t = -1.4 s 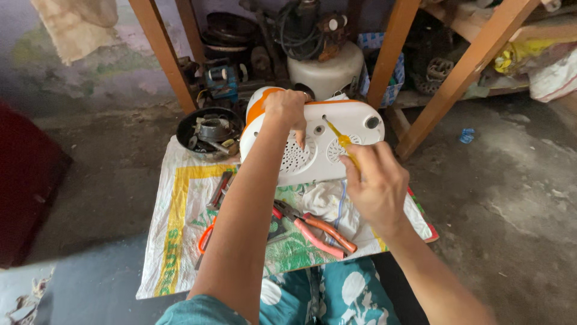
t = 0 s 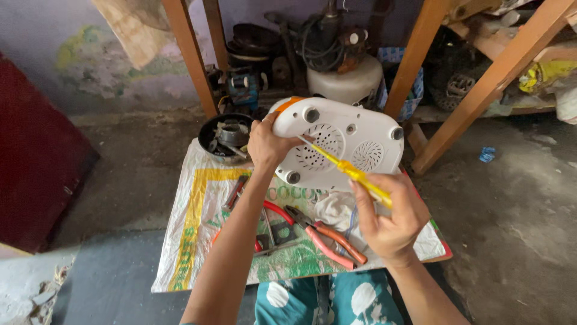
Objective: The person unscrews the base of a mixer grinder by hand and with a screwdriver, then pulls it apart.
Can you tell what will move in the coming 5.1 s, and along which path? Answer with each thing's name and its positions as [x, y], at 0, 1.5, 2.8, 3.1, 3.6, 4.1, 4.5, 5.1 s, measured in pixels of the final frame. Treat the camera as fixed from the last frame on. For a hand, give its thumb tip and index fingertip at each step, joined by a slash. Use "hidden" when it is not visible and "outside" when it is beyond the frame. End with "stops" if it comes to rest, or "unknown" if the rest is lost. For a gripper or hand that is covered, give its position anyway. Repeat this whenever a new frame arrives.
yellow screwdriver: [350, 170] [323, 132] [325, 133] [326, 134] [325, 134] [312, 123] [310, 120] [315, 114]
left hand: [308, 144]/[277, 112] [306, 143]/[292, 98] [307, 144]/[291, 99] stops
right hand: [357, 180]/[372, 177] [327, 141]/[336, 134] [328, 142]/[338, 137] [329, 142]/[340, 137] [326, 142]/[337, 136] [316, 132]/[321, 128] [312, 129]/[319, 127] [318, 123]/[323, 108]

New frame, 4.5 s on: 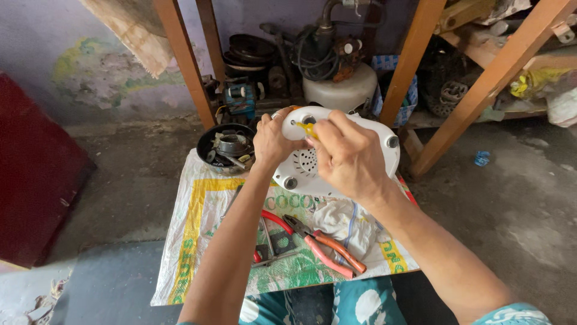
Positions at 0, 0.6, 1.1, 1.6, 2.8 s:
yellow screwdriver: [312, 130] [317, 125] [312, 126] [304, 125] [334, 133]
right hand: [313, 138]/[321, 137] [320, 133]/[325, 118] [315, 131]/[322, 126] [300, 131]/[313, 121] [338, 145]/[355, 140]

